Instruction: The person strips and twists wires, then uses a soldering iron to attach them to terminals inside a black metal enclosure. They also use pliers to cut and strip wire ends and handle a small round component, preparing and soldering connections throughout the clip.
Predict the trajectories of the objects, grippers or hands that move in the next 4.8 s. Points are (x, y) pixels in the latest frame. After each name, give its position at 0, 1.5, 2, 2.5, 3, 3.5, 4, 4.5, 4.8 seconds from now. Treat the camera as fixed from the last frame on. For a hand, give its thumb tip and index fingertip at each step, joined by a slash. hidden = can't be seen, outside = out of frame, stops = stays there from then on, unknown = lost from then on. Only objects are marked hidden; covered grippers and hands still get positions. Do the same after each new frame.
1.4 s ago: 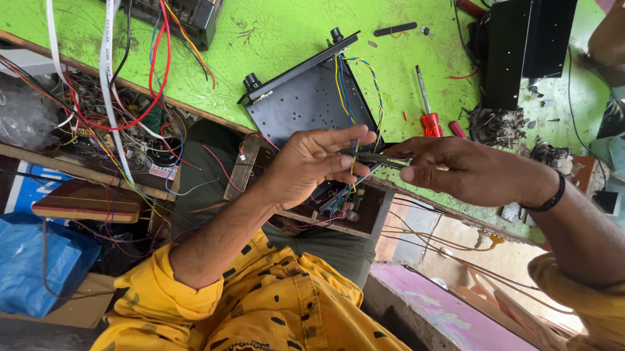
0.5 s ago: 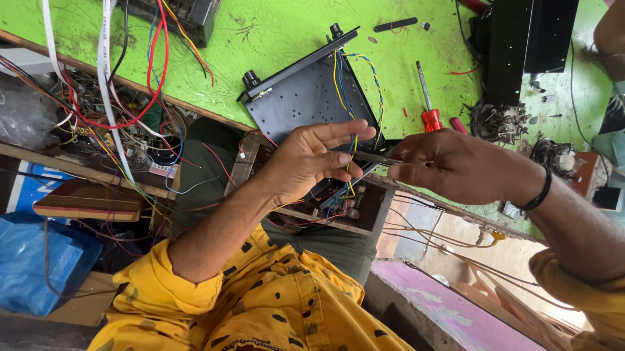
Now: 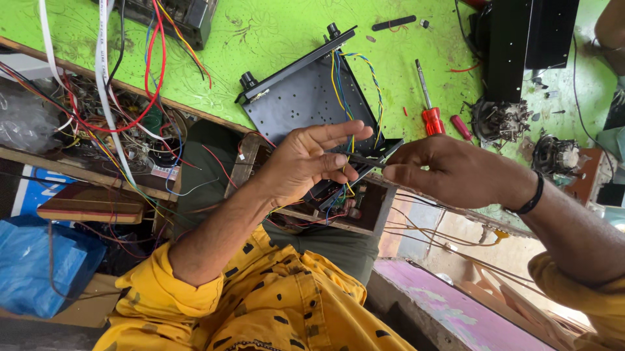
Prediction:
wire cutters with red and blue handles: (371, 161) (352, 203) stops
short yellow, blue and green wire bunch: (342, 99) (347, 107) (351, 112) (347, 68) (358, 101) (345, 66) (347, 68) (350, 75) (355, 79)
long yellow, green and blue wire strands: (156, 210) (176, 208) (119, 205) stops
left hand: (343, 161)/(359, 126) (181, 213)/(184, 207) (196, 213)/(188, 194) (199, 233)/(160, 192) (354, 47)/(354, 43) (347, 54)/(349, 58) (346, 54)/(342, 60) (346, 65)/(348, 67) (351, 57)/(350, 65)
right hand: (385, 174)/(389, 170) (370, 149)/(396, 137) (347, 73)/(341, 87) (343, 84)/(353, 61) (335, 54)/(329, 67) (346, 74)/(351, 75) (349, 78)/(355, 82) (351, 89)/(362, 84) (356, 70)/(354, 83)

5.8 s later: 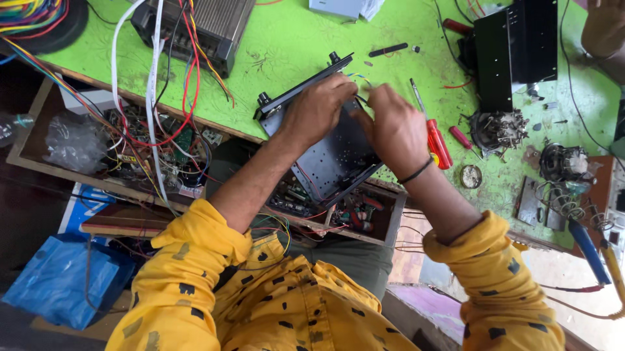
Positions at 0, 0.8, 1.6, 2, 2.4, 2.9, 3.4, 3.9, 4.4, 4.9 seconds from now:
short yellow, blue and green wire bunch: (357, 98) (360, 101) (367, 104) (361, 106) (367, 108) (372, 111) (370, 113) (367, 119) (370, 124) (368, 119)
left hand: (348, 90)/(363, 82) (354, 88)/(368, 81) (366, 93)/(375, 83) (357, 103)/(364, 95) (358, 107)/(371, 99) (365, 106)/(377, 97) (360, 109)/(367, 104) (357, 118)/(367, 112) (358, 125)/(363, 121) (358, 123)/(366, 117)
right hand: (354, 99)/(365, 96) (361, 91)/(363, 99) (371, 100)/(368, 110) (367, 97)/(369, 116) (369, 117)/(377, 107) (375, 104)/(372, 120) (372, 114)/(372, 124) (375, 118)/(381, 132) (376, 132)/(382, 127) (377, 126)/(382, 128)

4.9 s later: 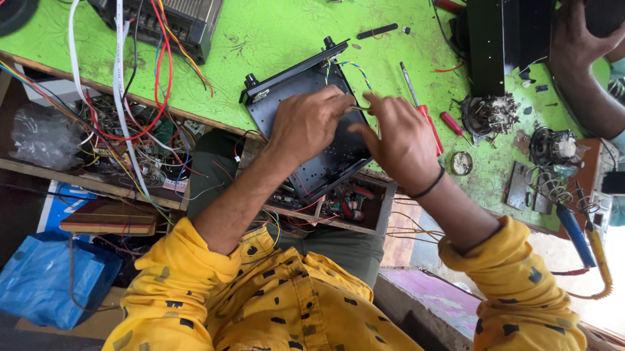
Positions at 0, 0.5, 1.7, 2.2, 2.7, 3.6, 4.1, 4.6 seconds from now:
wire cutters with red and blue handles: (351, 199) (351, 199) hidden hidden (396, 268) (371, 290) (355, 305) (468, 125)
short yellow, blue and green wire bunch: (355, 106) (361, 109) (331, 93) (327, 90) (342, 77) (345, 92) (359, 84) (372, 75)
left hand: (345, 111)/(353, 104) (353, 113)/(357, 102) (339, 119)/(340, 114) (338, 116)/(344, 105) (371, 110)/(374, 103) (366, 100)/(359, 102) (369, 106)/(361, 105) (392, 83)/(390, 81)
right hand: (365, 115)/(370, 116) (369, 114)/(371, 125) (339, 201)/(348, 190) (336, 202)/(340, 197) (389, 272)/(386, 274) unknown

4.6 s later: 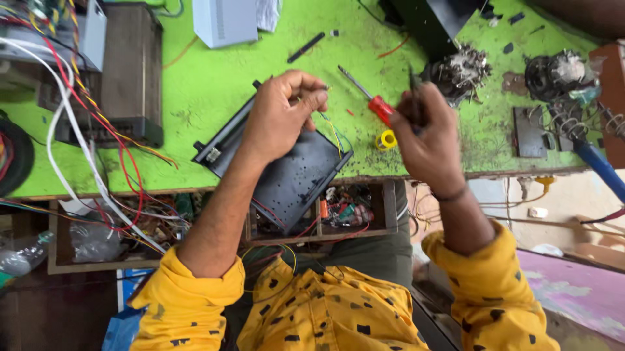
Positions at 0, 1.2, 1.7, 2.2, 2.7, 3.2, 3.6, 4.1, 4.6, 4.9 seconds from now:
wire cutters with red and blue handles: (416, 102) (358, 116) (356, 119) (354, 123) (386, 76) (390, 78) (349, 107) (345, 114) (339, 114) (371, 76)
short yellow, blue and green wire bunch: (305, 95) (311, 101) (311, 104) (312, 106) (296, 94) (301, 90) (305, 94) (303, 97) (299, 92) (280, 86)
left hand: (325, 94)/(326, 91) (332, 101)/(330, 101) (334, 104)/(334, 103) (333, 108)/(329, 111) (315, 94)/(315, 93) (322, 90)/(317, 88) (323, 94)/(325, 92) (321, 97)/(323, 96) (316, 95)/(316, 97) (304, 86)/(302, 87)
right hand: (395, 119)/(403, 111) (351, 131)/(359, 106) (354, 135)/(359, 118) (357, 139)/(364, 132) (376, 94)/(369, 87) (376, 96)/(386, 89) (347, 123)/(353, 99) (345, 130)/(353, 121) (340, 138)/(343, 135) (358, 104)/(353, 89)

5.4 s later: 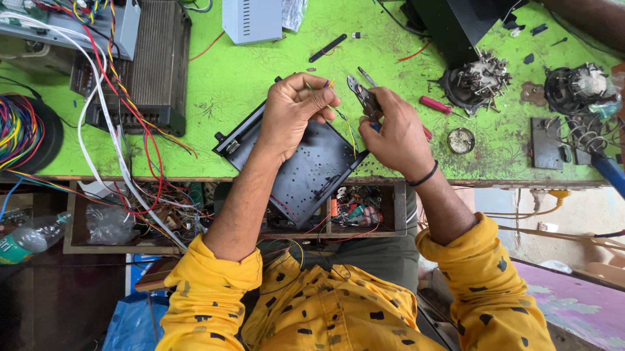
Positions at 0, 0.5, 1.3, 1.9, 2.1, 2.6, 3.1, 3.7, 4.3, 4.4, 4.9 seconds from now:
wire cutters with red and blue handles: (368, 102) (361, 110) (357, 116) (359, 118) (359, 119) (356, 121) (354, 123) (384, 85) (380, 92) stops
small round flux tin: (461, 140) (461, 140) (461, 140) (461, 140) (461, 140) (461, 140) (461, 140) (461, 140) (461, 140) (461, 140) (490, 134)
short yellow, blue and green wire bunch: (314, 88) (319, 94) (317, 100) (319, 100) (319, 100) (319, 100) (317, 101) (322, 98) (312, 117) (293, 110) (300, 115)
left hand: (331, 92)/(330, 87) (334, 96)/(332, 93) (333, 103)/(328, 101) (332, 102)/(332, 100) (332, 102)/(333, 100) (332, 103)/(332, 100) (329, 104)/(329, 103) (333, 110)/(330, 95) (324, 124)/(326, 116) (320, 133)/(321, 127) (330, 142)/(330, 142)
right hand: (365, 120)/(370, 97) (357, 127)/(363, 101) (354, 133)/(358, 110) (355, 135)/(359, 111) (353, 136)/(360, 115) (356, 137)/(365, 129) (354, 142)/(355, 135) (381, 99)/(392, 79) (414, 101)/(430, 86) (464, 119)/(477, 112) (469, 141)/(504, 125)

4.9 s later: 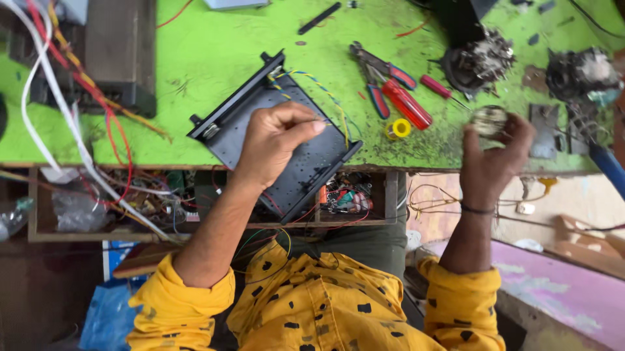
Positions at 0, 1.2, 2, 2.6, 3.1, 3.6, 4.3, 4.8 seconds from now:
small round flux tin: (489, 122) (336, 128) (341, 115) (336, 120) (348, 108) (328, 110) (319, 117) (332, 110)
right hand: (465, 127)/(503, 112) (327, 149)/(357, 110) (338, 136)/(361, 94) (335, 142)/(352, 100) (347, 128)/(367, 87) (345, 125)/(340, 92) (340, 128)/(331, 101) (341, 130)/(348, 89)

